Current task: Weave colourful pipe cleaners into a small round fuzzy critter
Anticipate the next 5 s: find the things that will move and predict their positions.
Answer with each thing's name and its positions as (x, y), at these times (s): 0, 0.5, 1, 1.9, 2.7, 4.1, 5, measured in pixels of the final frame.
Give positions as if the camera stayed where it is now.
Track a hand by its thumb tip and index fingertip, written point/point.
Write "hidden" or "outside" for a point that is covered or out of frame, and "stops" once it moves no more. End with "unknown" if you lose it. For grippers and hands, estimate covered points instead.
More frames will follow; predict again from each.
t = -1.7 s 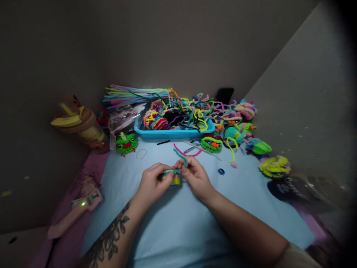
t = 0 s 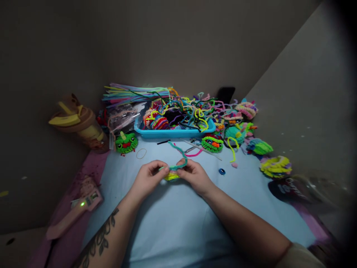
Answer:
yellow and teal woven pipe cleaner critter: (172, 175) (173, 175) (175, 171) (178, 168) (176, 168) (173, 165) (175, 160)
left hand: (171, 169)/(169, 170) (171, 172)/(170, 172) (171, 173)/(171, 160) (168, 163)/(164, 166) (164, 163)/(161, 165) (161, 161)/(160, 159) (167, 167)/(159, 171)
right hand: (175, 171)/(177, 169) (176, 171)/(177, 170) (175, 170)/(175, 171) (184, 161)/(185, 161) (185, 161)/(182, 154) (180, 162)/(181, 166) (182, 164)/(180, 165)

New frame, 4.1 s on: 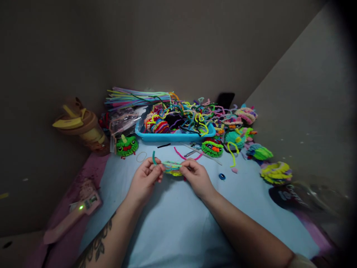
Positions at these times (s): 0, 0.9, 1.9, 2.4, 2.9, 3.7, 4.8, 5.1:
yellow and teal woven pipe cleaner critter: (173, 169) (175, 164) (173, 165) (171, 166) (171, 170) (177, 173) (183, 178) (180, 174)
left hand: (162, 165)/(161, 163) (167, 171)/(159, 175) (169, 175)/(170, 161) (165, 170)/(163, 164) (166, 168)/(162, 166) (167, 178)/(171, 179) (173, 181)/(174, 184) (169, 173)/(170, 176)
right hand: (180, 166)/(181, 170) (182, 168)/(181, 170) (180, 169)/(179, 170) (177, 173)/(175, 175) (175, 173)/(175, 176) (182, 170)/(177, 172) (187, 167)/(191, 171) (188, 164)/(191, 170)

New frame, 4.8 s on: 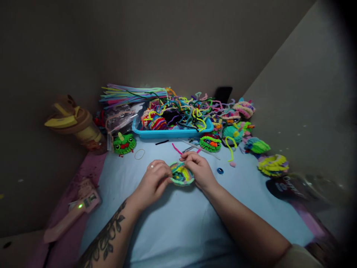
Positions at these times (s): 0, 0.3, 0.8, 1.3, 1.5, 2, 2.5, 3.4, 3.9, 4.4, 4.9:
yellow and teal woven pipe cleaner critter: (181, 174) (178, 170) (171, 167) (172, 165) (172, 166) (174, 166) (169, 184) (166, 180) (167, 181) stops
left hand: (171, 178)/(172, 180) (167, 170)/(168, 172) (163, 167)/(163, 168) (165, 170)/(166, 169) (165, 171)/(165, 170) (166, 171)/(165, 170) (175, 172)/(170, 174) (165, 168)/(164, 169) (165, 177)/(168, 181) (167, 173)/(167, 165) (171, 176)/(169, 169)
right hand: (185, 163)/(189, 167) (186, 160)/(189, 166) (175, 165)/(176, 165) (178, 165)/(176, 163) (178, 164)/(176, 162) (181, 162)/(178, 159) (173, 175)/(170, 171) (176, 177)/(179, 177) (175, 175)/(178, 176) (173, 172)/(178, 173) (176, 174)/(171, 175)

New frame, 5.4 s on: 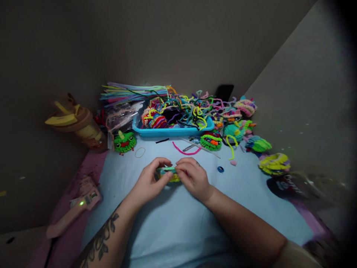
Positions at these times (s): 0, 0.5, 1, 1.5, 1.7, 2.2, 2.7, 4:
yellow and teal woven pipe cleaner critter: (170, 175) (172, 173) (176, 176) (171, 171) (173, 172) (177, 167) (179, 165) (174, 165)
left hand: (171, 173)/(171, 165) (167, 168)/(167, 162) (170, 171)/(173, 172) (165, 166)/(165, 171) (166, 167)/(168, 170) (166, 169)/(167, 173) (163, 161)/(161, 163) (162, 165)/(163, 168)
right hand: (179, 171)/(174, 171) (183, 167)/(179, 168) (193, 165)/(190, 168) (178, 165)/(174, 164) (175, 167)/(176, 171) (182, 160)/(182, 164) (188, 155)/(189, 158) (179, 162)/(179, 165)

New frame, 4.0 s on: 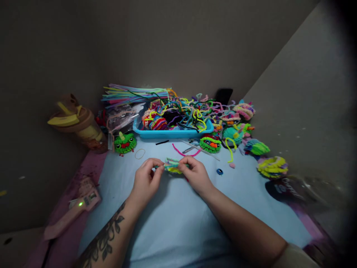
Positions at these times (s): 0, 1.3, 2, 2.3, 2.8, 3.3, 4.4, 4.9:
yellow and teal woven pipe cleaner critter: (174, 167) (175, 171) (174, 174) (173, 174) (174, 175) (169, 176) (172, 173) (171, 170)
left hand: (162, 166)/(163, 169) (162, 164)/(161, 164) (162, 168)/(165, 168) (163, 167)/(164, 165) (164, 170)/(165, 165) (168, 170)/(169, 174) (167, 174)/(166, 176) (168, 175)/(169, 176)
right hand: (178, 163)/(179, 167) (180, 162)/(182, 167) (179, 162)/(182, 167) (180, 162)/(183, 167) (185, 165)/(184, 169) (177, 171)/(175, 172) (175, 175)/(182, 179) (173, 174)/(180, 177)

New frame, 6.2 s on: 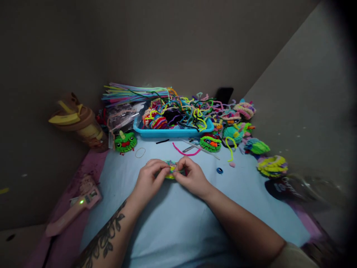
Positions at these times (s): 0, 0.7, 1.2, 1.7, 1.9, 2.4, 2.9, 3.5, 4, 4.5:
yellow and teal woven pipe cleaner critter: (171, 170) (164, 185) (171, 179) (172, 182) (171, 179) (169, 174) stops
left hand: (168, 169)/(170, 171) (170, 175)/(170, 173) (170, 173)/(166, 177) (168, 171)/(164, 175) (166, 167)/(162, 172) (166, 166)/(165, 170) (169, 171)/(167, 176) (171, 173)/(170, 179) (169, 168)/(167, 173) (168, 169)/(166, 174)
right hand: (175, 173)/(179, 171) (173, 187)/(179, 194) (180, 163)/(177, 160) (173, 172)/(176, 175) (175, 171)/(176, 174) (171, 174)/(170, 173) (173, 173)/(173, 174) (174, 172)/(175, 176) (177, 169)/(176, 164) (177, 170)/(173, 171)

